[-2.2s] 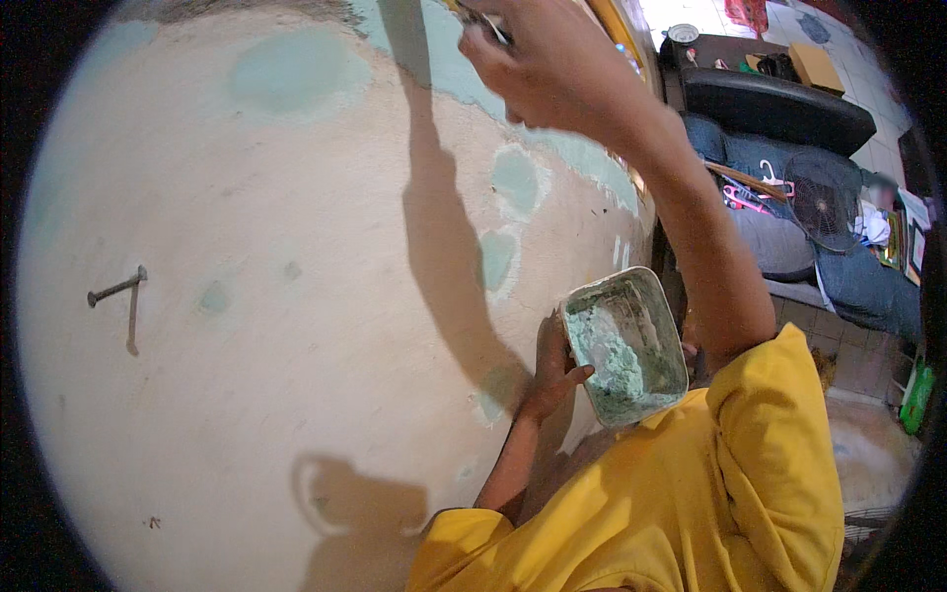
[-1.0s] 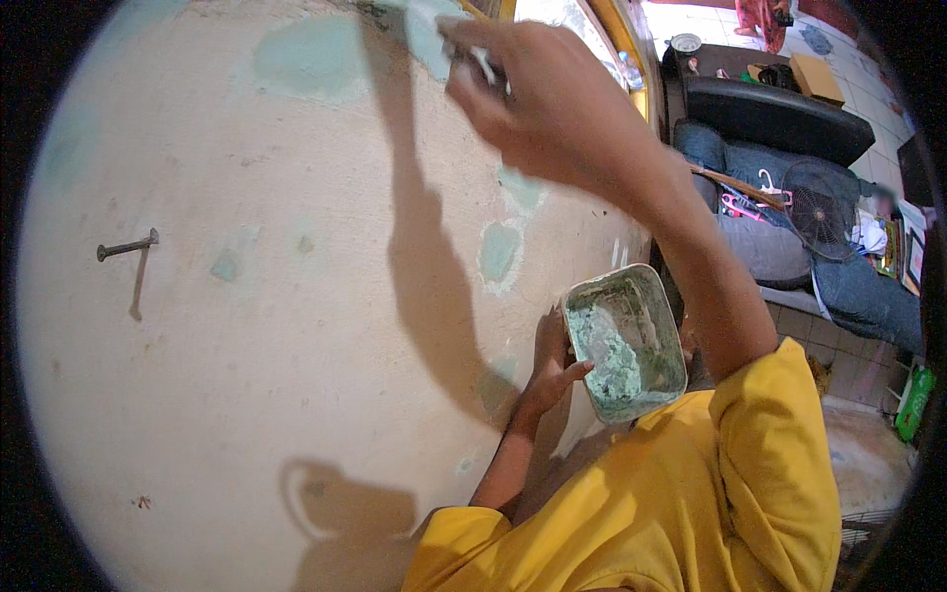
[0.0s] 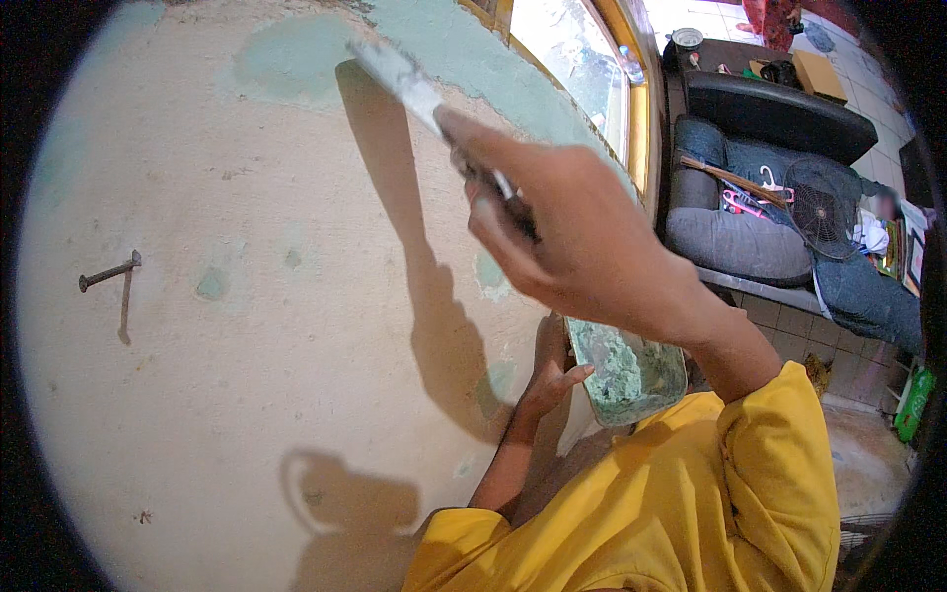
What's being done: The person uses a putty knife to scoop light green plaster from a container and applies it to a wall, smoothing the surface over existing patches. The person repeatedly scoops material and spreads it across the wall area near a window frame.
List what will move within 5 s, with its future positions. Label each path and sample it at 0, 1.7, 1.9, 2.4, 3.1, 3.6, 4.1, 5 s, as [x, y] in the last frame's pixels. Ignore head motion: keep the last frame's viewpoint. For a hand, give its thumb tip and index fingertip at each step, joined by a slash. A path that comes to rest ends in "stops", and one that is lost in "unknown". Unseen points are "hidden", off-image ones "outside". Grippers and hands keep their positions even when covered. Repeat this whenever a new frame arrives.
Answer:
rectangular plastic plaster container: [626, 355] [624, 353] [627, 371] [623, 367] [628, 337] [635, 360] [652, 347] [651, 343]
metal putty knife: [444, 126] [473, 99] [504, 186] [484, 189] [709, 305] [685, 344] [704, 315] [678, 283]
left hand: [596, 371]/[567, 307] [599, 376]/[570, 312] [597, 370]/[566, 322] [588, 386]/[564, 340] [594, 349]/[588, 330] [591, 360]/[596, 360] [622, 374]/[630, 362] [629, 375]/[609, 348]
right hand: [474, 184]/[449, 119] [483, 151]/[471, 84] [528, 248]/[509, 171] [509, 253]/[496, 174] [737, 334]/[726, 303] [697, 366]/[698, 345] [720, 337]/[720, 321] [699, 309]/[690, 295]

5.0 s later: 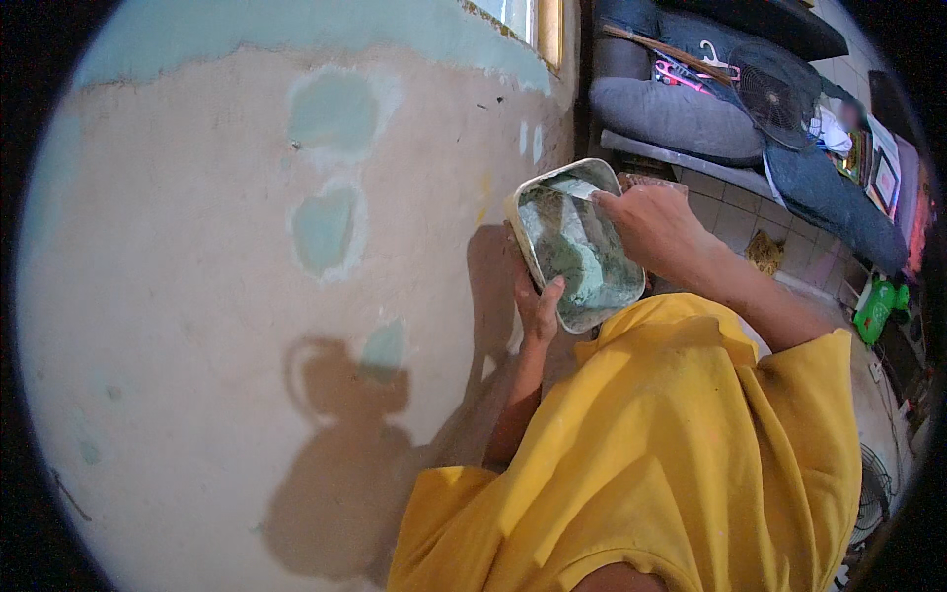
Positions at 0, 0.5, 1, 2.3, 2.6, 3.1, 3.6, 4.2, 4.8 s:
rectangular plastic plaster container: [577, 246] [577, 243] [583, 256] [584, 245] [590, 249] [597, 261] [585, 224] [568, 218] [570, 220]
metal putty knife: [598, 195] [585, 188] hidden hidden hidden hidden hidden [557, 210] [560, 239]
left hand: [555, 286]/[531, 253] [534, 275]/[538, 251] [553, 271]/[524, 231] [553, 271]/[531, 230] [566, 264]/[536, 209] [556, 254]/[550, 207] [540, 239]/[517, 196] [528, 230]/[506, 186] [526, 228]/[509, 186]
right hand: [626, 226]/[614, 208] [625, 210]/[613, 198] [585, 223]/[583, 219] [589, 152]/[604, 149] [580, 164]/[584, 158] [554, 219]/[544, 209] [543, 247]/[542, 242] [573, 257]/[558, 239] [587, 259]/[586, 255]

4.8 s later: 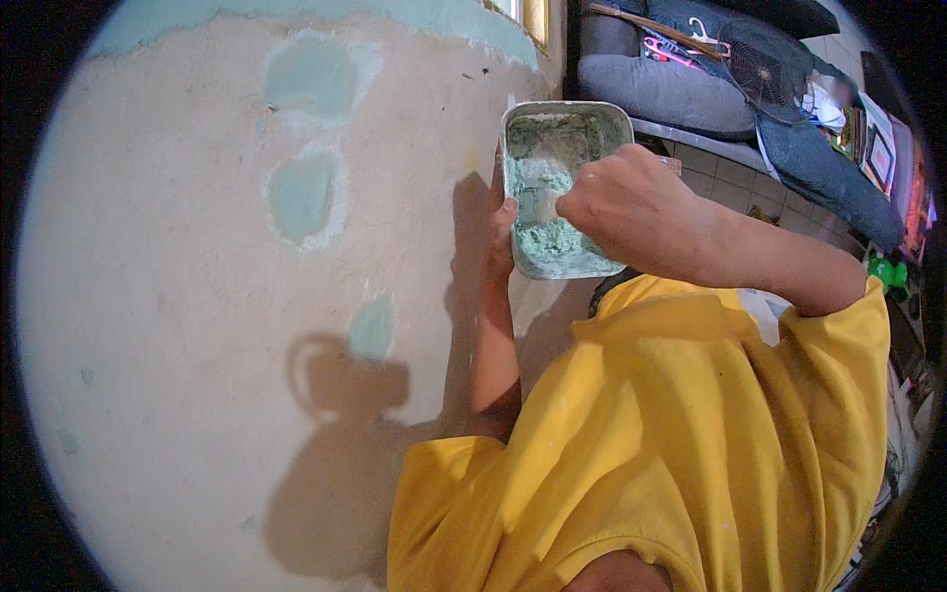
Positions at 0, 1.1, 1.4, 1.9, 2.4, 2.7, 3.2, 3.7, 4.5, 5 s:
rectangular plastic plaster container: [567, 189] [568, 192] [559, 183] [568, 187] [566, 191] [576, 198] [572, 197] [572, 201] [588, 211] [547, 204]
metal putty knife: [559, 206] [582, 228] [580, 251] [585, 249] [624, 219] [631, 260] [641, 230] [632, 238] [606, 247] [632, 240]
left hand: [521, 198]/[500, 158] [517, 206]/[500, 164] [515, 203]/[493, 174] [524, 199]/[498, 171] [519, 211]/[498, 172] [545, 213]/[505, 176] [525, 212]/[504, 184] [522, 205]/[512, 180] [549, 219]/[514, 173] [525, 224]/[504, 200]
right hand: [589, 226]/[587, 221] [604, 259]/[609, 249] [604, 288]/[608, 282] [608, 277]/[605, 266] [663, 248]/[655, 228] [666, 281]/[657, 271] [661, 245]/[652, 229] [645, 241]/[645, 246] [613, 245]/[622, 257] [647, 244]/[634, 248]

